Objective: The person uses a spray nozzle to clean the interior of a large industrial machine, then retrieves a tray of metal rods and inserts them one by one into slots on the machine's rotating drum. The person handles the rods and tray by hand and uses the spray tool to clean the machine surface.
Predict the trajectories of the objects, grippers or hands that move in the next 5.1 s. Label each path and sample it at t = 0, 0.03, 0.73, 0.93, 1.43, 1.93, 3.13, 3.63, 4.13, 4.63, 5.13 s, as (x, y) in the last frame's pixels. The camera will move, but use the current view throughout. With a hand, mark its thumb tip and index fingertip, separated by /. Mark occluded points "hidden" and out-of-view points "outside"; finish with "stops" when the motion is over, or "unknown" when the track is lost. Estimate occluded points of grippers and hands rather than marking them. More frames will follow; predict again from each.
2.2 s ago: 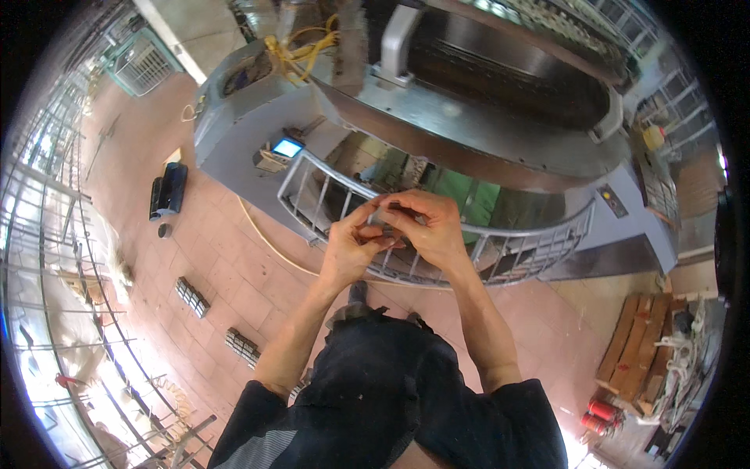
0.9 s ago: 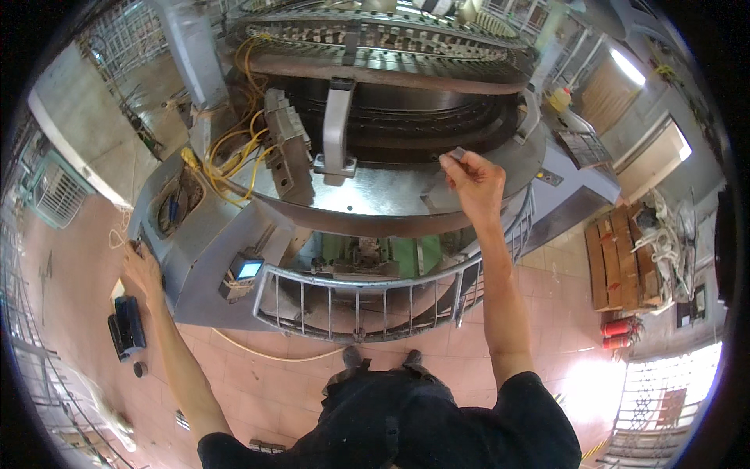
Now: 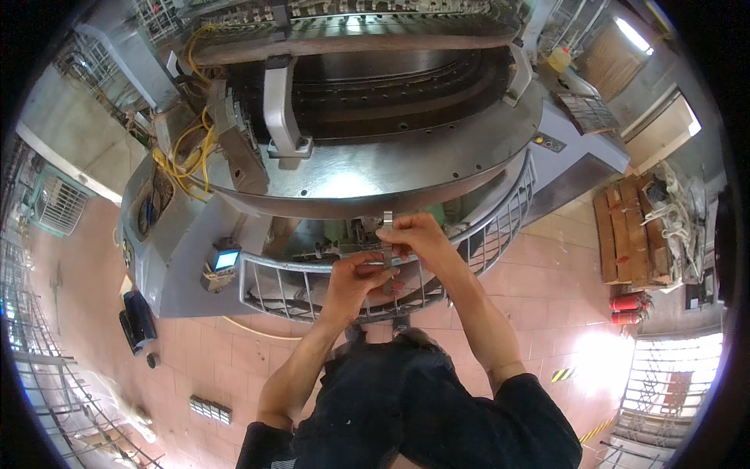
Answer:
bundle of thin metal needles: (388, 240) (389, 241) (393, 266) (388, 272) (379, 286) (388, 271) (375, 323) (370, 373) (342, 409) (319, 422) (304, 368)
left hand: (384, 270)/(384, 257) (390, 268)/(390, 255) (397, 276)/(391, 257) (392, 287)/(386, 269) (383, 300)/(376, 281) (394, 276)/(393, 262) (382, 326)/(376, 309) (375, 373)/(364, 359) (348, 410)/(340, 396) (320, 425)/(315, 418) (317, 372)/(304, 366)
right hand: (378, 234)/(385, 241) (380, 232)/(385, 239) (385, 235)/(384, 239) (381, 245)/(382, 246) (368, 269)/(372, 275) (380, 245)/(377, 246) (360, 311)/(357, 305) (352, 365)/(347, 362) (324, 401)/(322, 396) (310, 395)/(312, 405) (331, 375)/(322, 371)

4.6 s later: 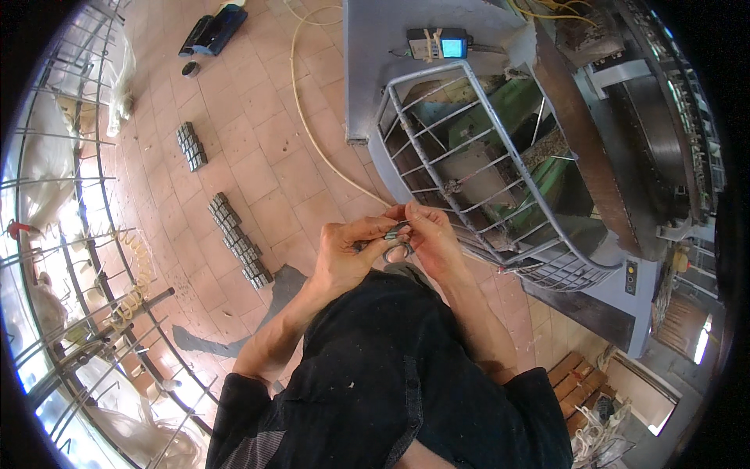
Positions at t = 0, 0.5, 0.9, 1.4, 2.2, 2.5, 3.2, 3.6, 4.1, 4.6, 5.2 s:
bundle of thin metal needles: (384, 236) (467, 177) (606, 166) (627, 140) (623, 125) (623, 124) (628, 111) (641, 112) hidden hidden hidden
left hand: (392, 238)/(393, 227) (486, 193)/(483, 175) (614, 168)/(613, 162) (634, 135)/(633, 129) (628, 121)/(627, 112) (630, 119)/(629, 111) (633, 116)/(630, 110) (640, 112)/(643, 113) (613, 109)/(623, 115) (622, 117)/(628, 121) (624, 120)/(626, 122)
right hand: (411, 203)/(391, 214) (465, 209)/(457, 198) (594, 190)/(590, 186) (625, 144)/(622, 145) (625, 127)/(619, 127) (624, 126)/(618, 126) (629, 130)/(624, 128) (636, 129)/(630, 128) stops

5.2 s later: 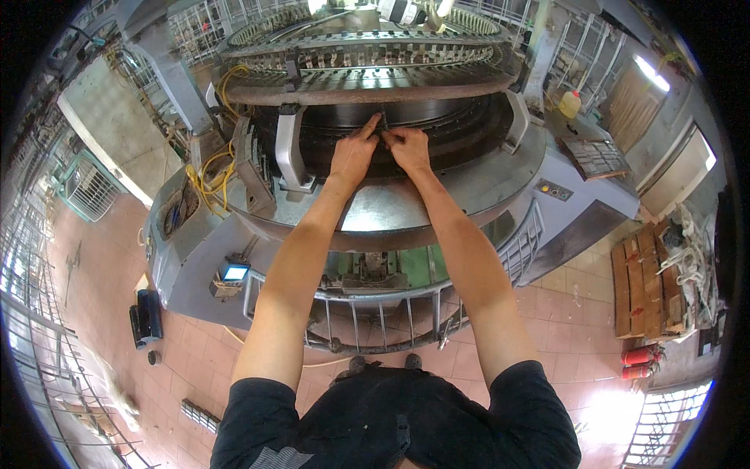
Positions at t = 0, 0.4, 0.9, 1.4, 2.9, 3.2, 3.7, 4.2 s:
right hand: (386, 133)/(387, 134) (385, 133)/(387, 134) (385, 133)/(388, 134) (385, 132)/(387, 132) (387, 134)/(389, 135) (387, 134)/(389, 134) (385, 136)/(385, 139) (388, 142)/(390, 151)

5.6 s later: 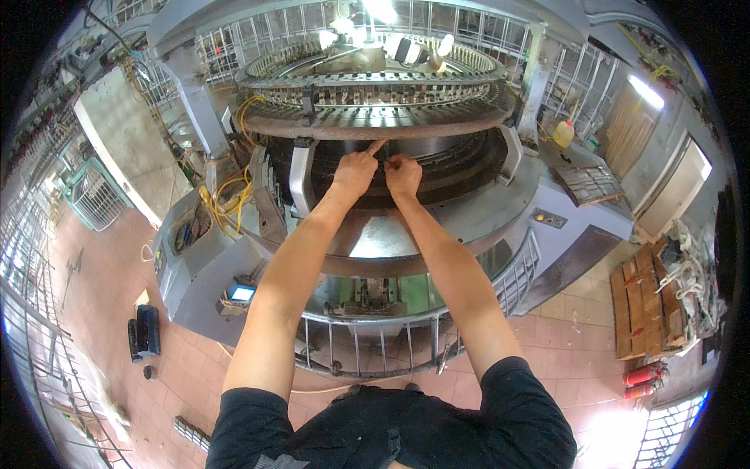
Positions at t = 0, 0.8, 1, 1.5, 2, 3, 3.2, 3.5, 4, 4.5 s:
bundle of thin metal needles: hidden hidden hidden hidden hidden (368, 184) (369, 186) (360, 187) (381, 191) (355, 198)
left hand: (361, 169)/(367, 161) (360, 172)/(365, 173) (359, 169)/(363, 170) (358, 177)/(368, 175) (357, 164)/(366, 154) (373, 179)/(372, 172) (374, 178)/(373, 173) (359, 175)/(359, 173) (379, 180)/(376, 179) (357, 189)/(354, 187)
right hand: (388, 162)/(392, 162) (388, 168)/(391, 165) (389, 168)/(391, 164) (390, 177)/(392, 176) (390, 155)/(392, 153) (389, 143)/(387, 138) (389, 141)/(390, 140) (387, 152)/(384, 154) (399, 176)/(401, 184) (437, 366)/(448, 362)

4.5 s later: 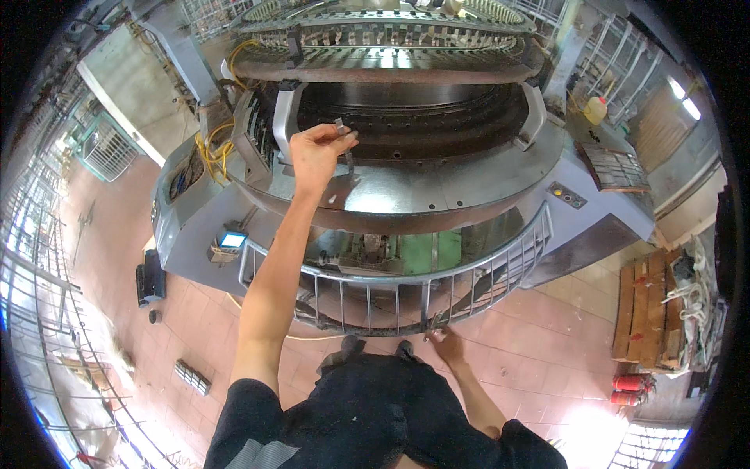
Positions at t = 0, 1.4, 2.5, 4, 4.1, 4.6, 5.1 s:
bundle of thin metal needles: (346, 145) (334, 150) (400, 141) hidden hidden hidden hidden
metal spray gun with hose: (434, 332) (416, 194) (492, 320) hidden hidden hidden hidden
left hand: (349, 136)/(346, 134) (342, 144)/(328, 132) (401, 138)/(394, 135) (357, 130)/(365, 121) (361, 129)/(368, 121) (369, 133)/(375, 126) (371, 131)/(373, 128)
right hand: (426, 333)/(439, 330) (417, 190)/(433, 184) (408, 158)/(412, 151) (400, 113)/(404, 113) stops

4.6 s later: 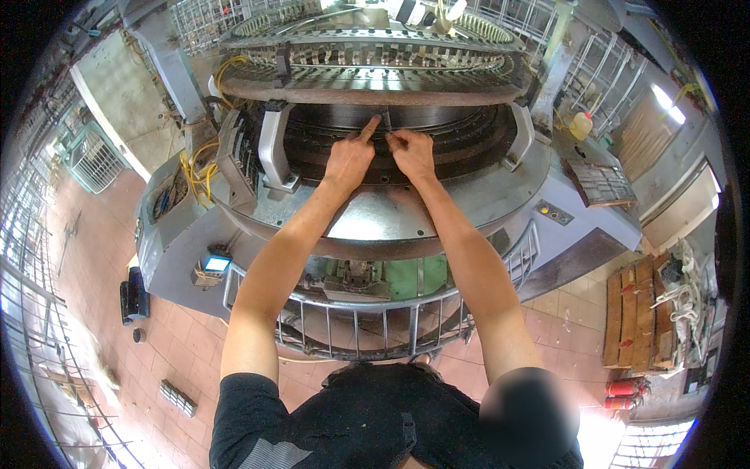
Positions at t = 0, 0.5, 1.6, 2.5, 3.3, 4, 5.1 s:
small bunch of metal needles: (388, 123) (389, 122) (388, 123) (389, 124) (385, 129) (387, 144) (383, 116)
left hand: (355, 155)/(362, 148) (358, 154)/(360, 150) (359, 151)/(362, 148) (362, 151)/(363, 150) (358, 152)/(364, 144) (361, 147)/(375, 131) (357, 135)/(360, 131)
right hand: (390, 134)/(392, 135) (388, 135)/(390, 135) (389, 135)/(392, 133) (390, 135)/(393, 134) (386, 138)/(387, 139) (390, 158)/(391, 156) (385, 120)/(391, 119)

